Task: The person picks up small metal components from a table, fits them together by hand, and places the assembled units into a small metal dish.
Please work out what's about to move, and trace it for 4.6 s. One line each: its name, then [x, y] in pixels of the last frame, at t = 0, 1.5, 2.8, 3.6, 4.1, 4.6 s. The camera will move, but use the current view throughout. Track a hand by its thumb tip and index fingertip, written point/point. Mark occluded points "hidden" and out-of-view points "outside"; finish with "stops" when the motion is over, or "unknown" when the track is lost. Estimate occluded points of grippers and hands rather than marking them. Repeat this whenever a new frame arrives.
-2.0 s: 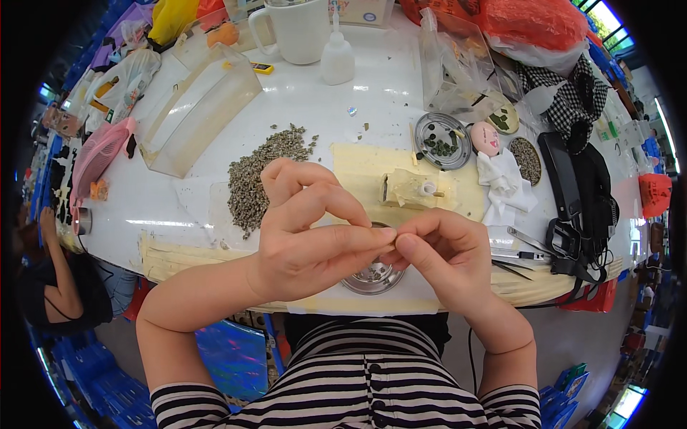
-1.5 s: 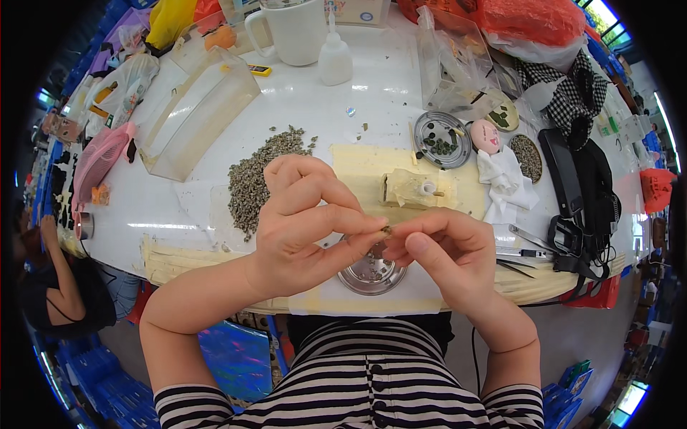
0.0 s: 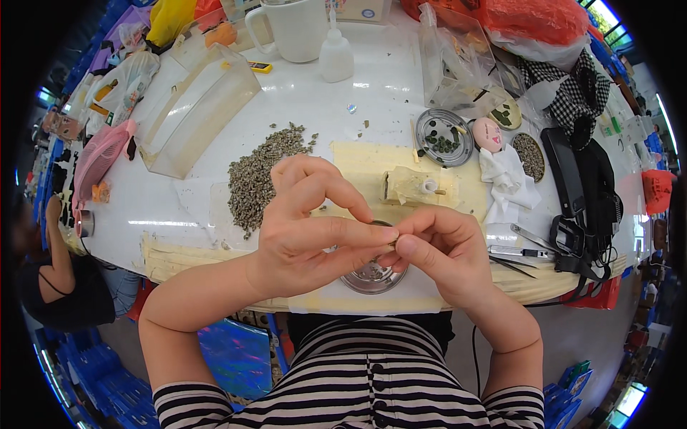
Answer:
small metal component: [394, 243] [392, 235] [389, 243] [393, 249] [383, 223] [389, 233]
left hand: [370, 243]/[384, 236] [369, 239]/[382, 228] [365, 245]/[378, 238] [368, 247]/[381, 243] [359, 228]/[370, 219] [362, 235]/[374, 226]
right hand: [399, 247]/[382, 228] [403, 237]/[383, 222] [392, 253]/[388, 239] [394, 250]/[382, 243] [398, 249]/[392, 227] [395, 244]/[386, 228]

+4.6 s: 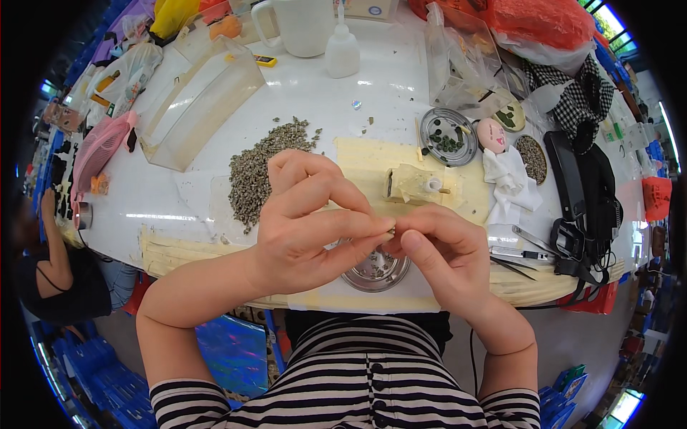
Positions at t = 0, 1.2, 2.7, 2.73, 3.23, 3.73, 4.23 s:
left hand: [364, 232]/[377, 223] [370, 242]/[387, 230] [361, 234]/[367, 225] [361, 236]/[367, 226] [363, 240]/[374, 231] [365, 250]/[378, 240] [361, 233]/[365, 223]
right hand: [398, 242]/[389, 226] [399, 248]/[392, 234] [390, 243]/[389, 224] [389, 243]/[389, 225] [393, 246]/[389, 228] [397, 248]/[391, 241] [388, 250]/[384, 229]

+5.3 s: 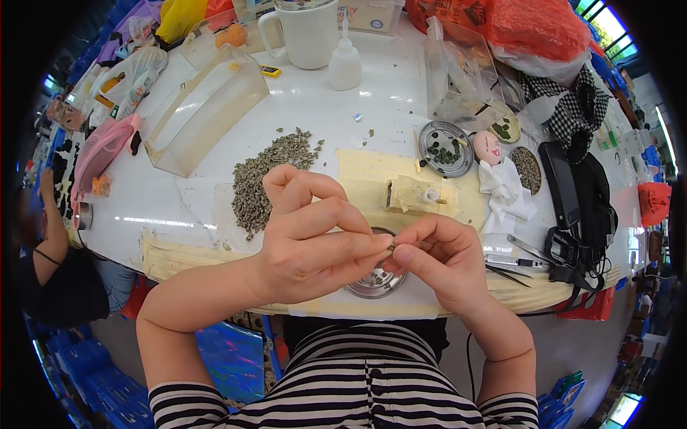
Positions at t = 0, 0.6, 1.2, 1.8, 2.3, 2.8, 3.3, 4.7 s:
small metal component: [391, 248] [376, 236] [394, 249] [395, 257] [397, 266] [390, 245] [385, 230] [381, 235]
left hand: [367, 249]/[379, 242] [364, 240]/[367, 232] [369, 254]/[385, 241] [371, 264]/[388, 250] [369, 271]/[391, 256] [365, 248]/[375, 236] [360, 238]/[373, 227] [358, 243]/[370, 233]
right hand: [397, 255]/[389, 240] [387, 252]/[381, 228] [392, 259]/[382, 242] [394, 265]/[389, 257] [395, 270]/[397, 260] [398, 259]/[398, 248] [402, 250]/[388, 226] [395, 256]/[385, 232]

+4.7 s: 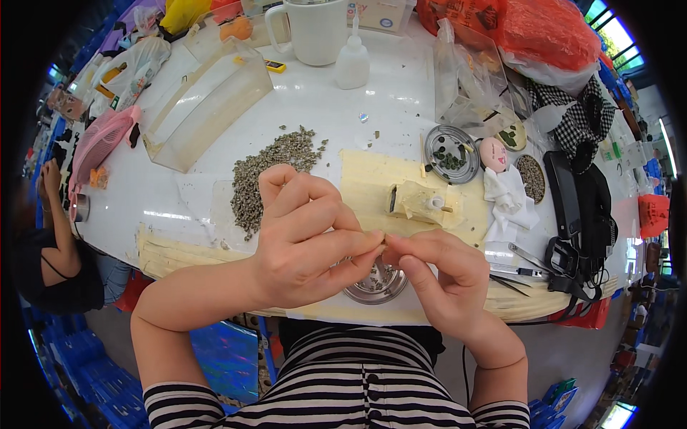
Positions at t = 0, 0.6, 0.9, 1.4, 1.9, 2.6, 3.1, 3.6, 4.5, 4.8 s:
small metal component: [384, 241] [391, 265] [387, 242] [389, 254] [394, 262] hidden hidden hidden hidden hidden
small metal component: hidden hidden hidden hidden hidden hidden hidden hidden [368, 199] [388, 242]
left hand: [360, 248]/[373, 239] [364, 267]/[382, 255] [362, 251]/[369, 247] [363, 256]/[378, 247] [369, 267]/[389, 254] [372, 280]/[383, 275] [367, 268]/[367, 259] [323, 143]/[316, 138] [358, 198]/[354, 192] [381, 247]/[377, 225]
right hand: [398, 262]/[389, 238] [395, 266]/[396, 259] [391, 264]/[389, 245] [397, 265]/[390, 245] [400, 267]/[393, 256] [407, 262]/[416, 262] [405, 265]/[414, 265] [400, 269]/[409, 270] [398, 261]/[405, 252] [395, 252]/[397, 238]

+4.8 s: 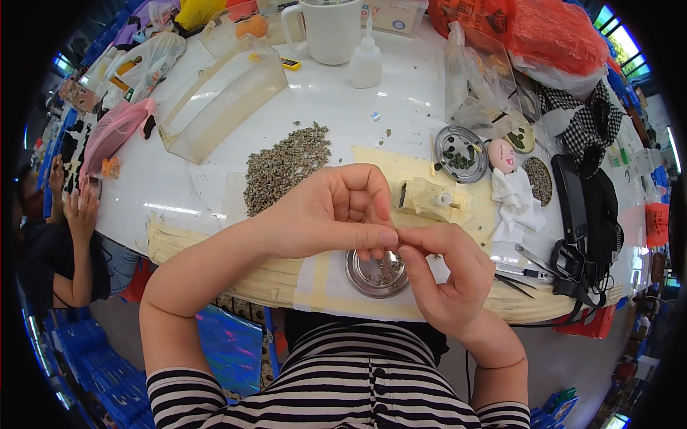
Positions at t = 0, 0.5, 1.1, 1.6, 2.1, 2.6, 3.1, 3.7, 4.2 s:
small metal component: [396, 235] [406, 242] [405, 244] [408, 246] [408, 243] [401, 241] [402, 237] [397, 233] [393, 227]
left hand: [389, 239]/[386, 219] [390, 252]/[398, 237] [387, 255]/[396, 243] [389, 247]/[402, 235] [392, 247]/[400, 233] [389, 252]/[393, 241] [381, 243]/[389, 234] [380, 235]/[385, 227] [378, 229]/[384, 221]
right hand: [403, 246]/[405, 232] [409, 245]/[417, 235] [410, 246]/[416, 237] [409, 246]/[407, 244] [410, 246]/[408, 242] [406, 245]/[414, 240] [412, 246]/[415, 235] [442, 234]/[445, 219] [457, 211]/[467, 201]

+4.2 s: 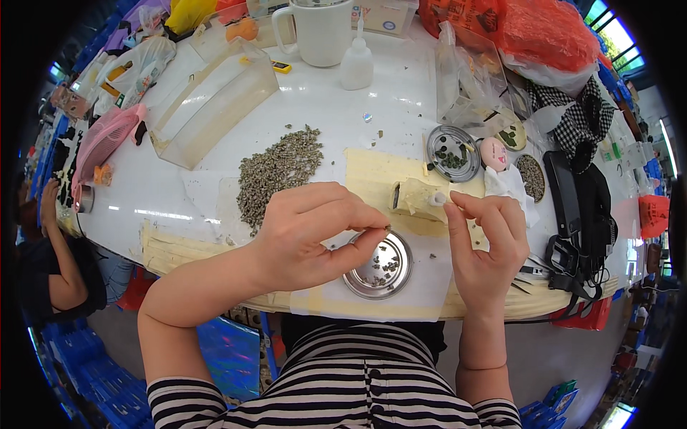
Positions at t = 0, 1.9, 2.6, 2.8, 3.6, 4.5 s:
small metal component: [388, 228] [400, 246] [396, 239] stops
short wooden stick: [450, 202] [436, 254] [449, 200] stops
left hand: [373, 231]/[378, 223] [385, 252]/[393, 240] [379, 242]/[388, 232] [377, 245]/[389, 232] [373, 242]/[382, 234] [372, 244]/[382, 237]
right hand: [451, 210]/[461, 200] [431, 253]/[441, 243] [455, 200]/[465, 188] [450, 218]/[464, 196] [399, 255]/[402, 235] [398, 252]/[401, 235]

